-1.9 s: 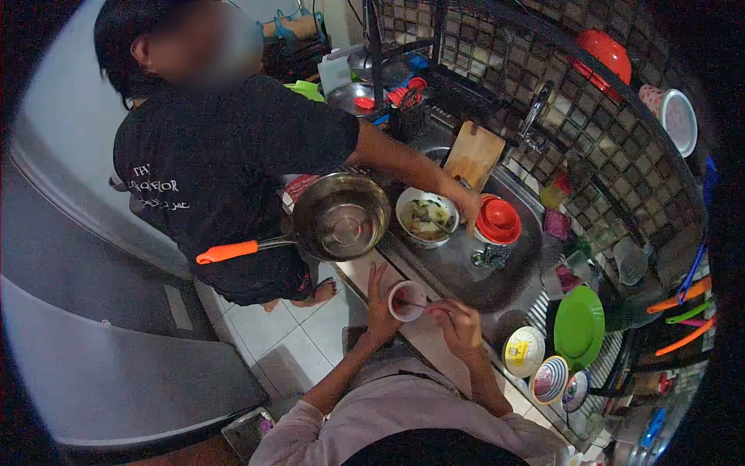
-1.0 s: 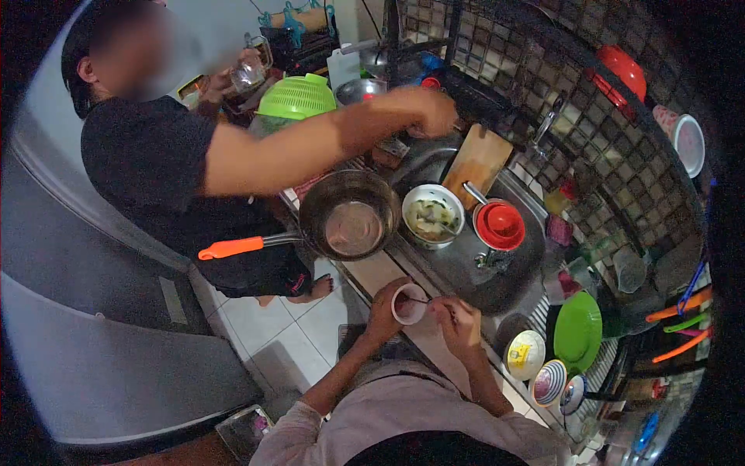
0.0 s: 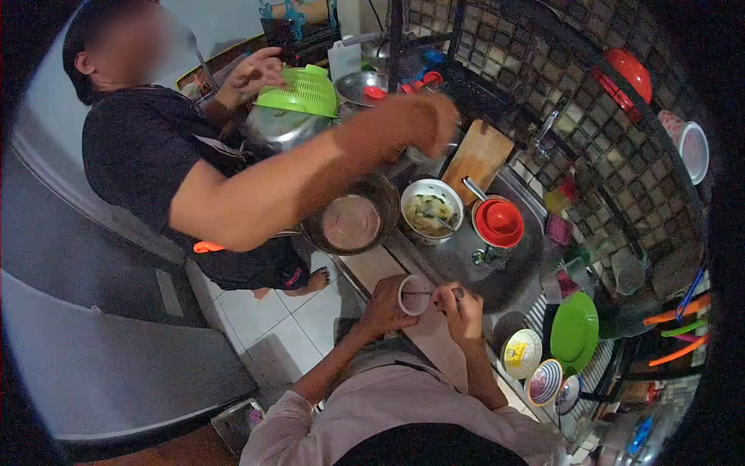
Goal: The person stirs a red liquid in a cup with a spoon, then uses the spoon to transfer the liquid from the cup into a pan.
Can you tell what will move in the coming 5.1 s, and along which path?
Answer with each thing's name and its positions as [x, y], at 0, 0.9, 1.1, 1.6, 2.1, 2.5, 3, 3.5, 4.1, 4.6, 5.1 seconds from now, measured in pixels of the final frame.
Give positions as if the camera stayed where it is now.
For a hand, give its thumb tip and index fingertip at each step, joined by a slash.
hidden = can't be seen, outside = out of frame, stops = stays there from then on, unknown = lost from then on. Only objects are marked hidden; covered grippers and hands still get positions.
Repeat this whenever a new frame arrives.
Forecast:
small white plastic cup: [414, 295] [408, 300] [406, 295] [406, 289] [405, 287] [401, 286] [402, 292] [409, 294] stops
thin metal spoon: [428, 294] [427, 302] [431, 301] [461, 315] [461, 319] [460, 315] [438, 303] [428, 298] stops
left hand: [416, 317]/[407, 276] [415, 301]/[409, 278] [415, 304]/[408, 279] [427, 301]/[403, 271] [423, 300]/[404, 271] [416, 295]/[398, 268] [413, 299]/[401, 274] [415, 304]/[407, 275] [409, 306]/[402, 274] [413, 310]/[405, 274] [413, 311]/[405, 275]
right hand: [445, 290]/[440, 296] [435, 312]/[432, 307] [441, 308]/[437, 309] [477, 317]/[463, 314] [464, 318]/[460, 311] [464, 316]/[459, 310] [441, 324]/[442, 313] [436, 308]/[439, 300] [432, 296]/[433, 297] [443, 289]/[438, 298] [440, 293]/[438, 294]

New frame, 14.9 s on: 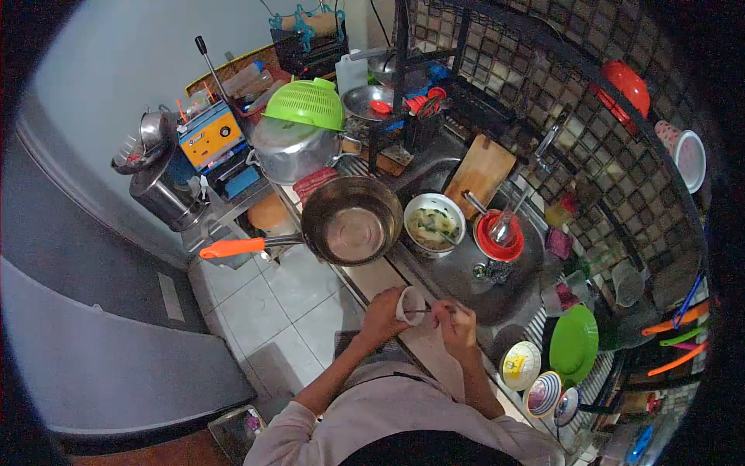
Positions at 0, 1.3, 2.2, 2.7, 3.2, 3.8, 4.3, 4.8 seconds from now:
small white plastic cup: [411, 305] [412, 305] [410, 305] [406, 302] [384, 298] [382, 302] [384, 311] [382, 313]
thin metal spoon: [426, 311] [425, 309] [423, 309] [424, 310] [436, 316] [431, 312] [419, 323] [399, 322]
left hand: [415, 321]/[407, 290] [413, 322]/[407, 288] [413, 320]/[406, 286] [415, 315]/[403, 285] [400, 310]/[390, 292] [398, 313]/[388, 296] [394, 319]/[385, 293] [395, 323]/[384, 295]
right hand: [439, 306]/[439, 315] [439, 305]/[436, 309] [439, 305]/[437, 310] [444, 309]/[441, 313] [455, 316]/[444, 315] [448, 319]/[436, 315] [421, 329]/[419, 324] [413, 329]/[413, 323]

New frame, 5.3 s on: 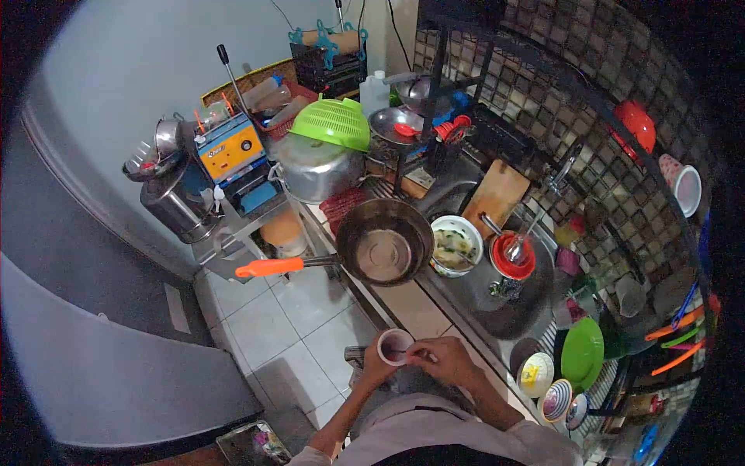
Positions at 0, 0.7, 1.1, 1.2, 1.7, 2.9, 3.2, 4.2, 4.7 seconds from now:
small white plastic cup: [396, 347] [462, 329] [493, 351] [484, 354] [453, 355] [470, 334] [467, 339] [463, 319] [470, 324]
thin metal spoon: [410, 353] [494, 326] [518, 358] [508, 364] [482, 361] [502, 335] [493, 343] [508, 333] [495, 335]
left hand: [409, 355]/[394, 333] [464, 337]/[464, 312] [489, 362]/[500, 335] [481, 366]/[491, 337] [453, 366]/[460, 339] [471, 346]/[474, 322] [467, 351]/[471, 323] [468, 331]/[464, 304] [475, 330]/[477, 306]
right hand: [411, 361]/[414, 351] [504, 331]/[501, 332] [527, 363]/[519, 366] [519, 370]/[510, 372] [494, 364]/[489, 366] [511, 340]/[508, 340] [502, 345]/[500, 349] [517, 341]/[517, 340] [491, 351]/[497, 348]

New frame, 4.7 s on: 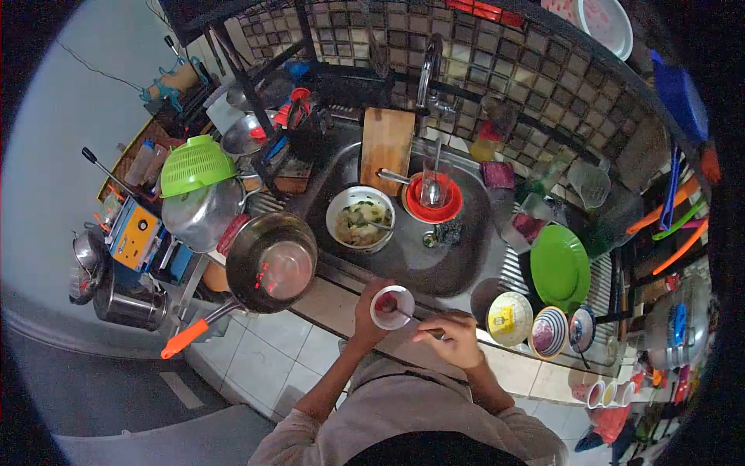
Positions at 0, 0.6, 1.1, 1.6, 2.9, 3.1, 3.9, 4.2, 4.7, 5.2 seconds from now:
small white plastic cup: [391, 308] [409, 313] [413, 313] stops
thin metal spoon: [413, 318] [427, 319] stops
left hand: [402, 309]/[389, 286] [418, 330]/[405, 293] stops
right hand: [416, 338]/[422, 332] [430, 321]/[436, 318] [434, 318]/[438, 318] [438, 316]/[439, 315] [441, 312]/[440, 317] [438, 315]/[441, 319] [438, 318]/[437, 314] stops

